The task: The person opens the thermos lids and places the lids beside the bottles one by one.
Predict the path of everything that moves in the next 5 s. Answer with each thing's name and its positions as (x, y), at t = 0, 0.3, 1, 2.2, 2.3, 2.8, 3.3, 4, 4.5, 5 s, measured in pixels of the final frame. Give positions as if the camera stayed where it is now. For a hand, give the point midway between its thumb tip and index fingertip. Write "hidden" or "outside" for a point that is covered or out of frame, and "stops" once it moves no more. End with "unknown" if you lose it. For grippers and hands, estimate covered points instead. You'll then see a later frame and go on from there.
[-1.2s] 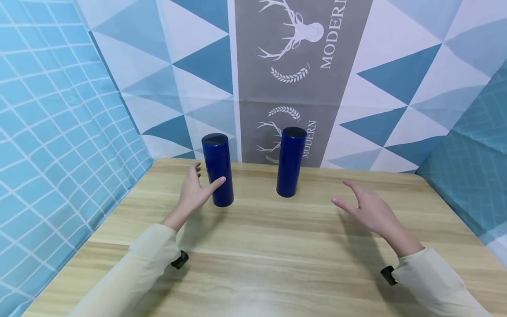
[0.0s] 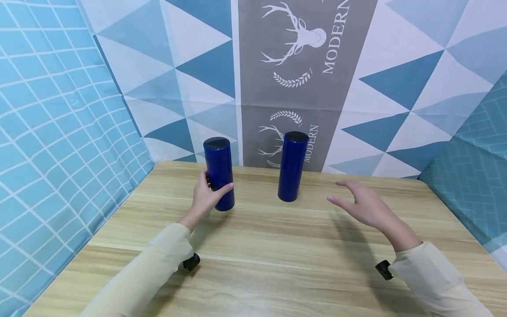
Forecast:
dark blue thermos bottle: (221, 180) (221, 180) (228, 185) (254, 198) (256, 198) (266, 205) (275, 208) (285, 214) (288, 219) (288, 223)
blue thermos lid with black top: (217, 147) (217, 147) (224, 150) (258, 162) (261, 164) (274, 169) (285, 172) (292, 177) (295, 180) (293, 185)
left hand: (217, 177) (218, 177) (223, 179) (252, 194) (254, 196) (265, 201) (274, 206) (285, 210) (289, 214) (288, 218)
right hand: (330, 190) (327, 191) (324, 190) (306, 187) (304, 186) (294, 180) (288, 177) (284, 176) (284, 181) (283, 187)

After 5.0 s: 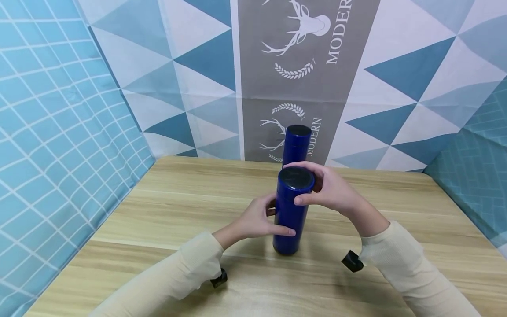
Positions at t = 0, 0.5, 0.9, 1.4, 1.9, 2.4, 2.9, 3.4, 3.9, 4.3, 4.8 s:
right hand: (285, 183) (285, 186) (285, 186) (286, 186) (282, 185) (282, 189) stops

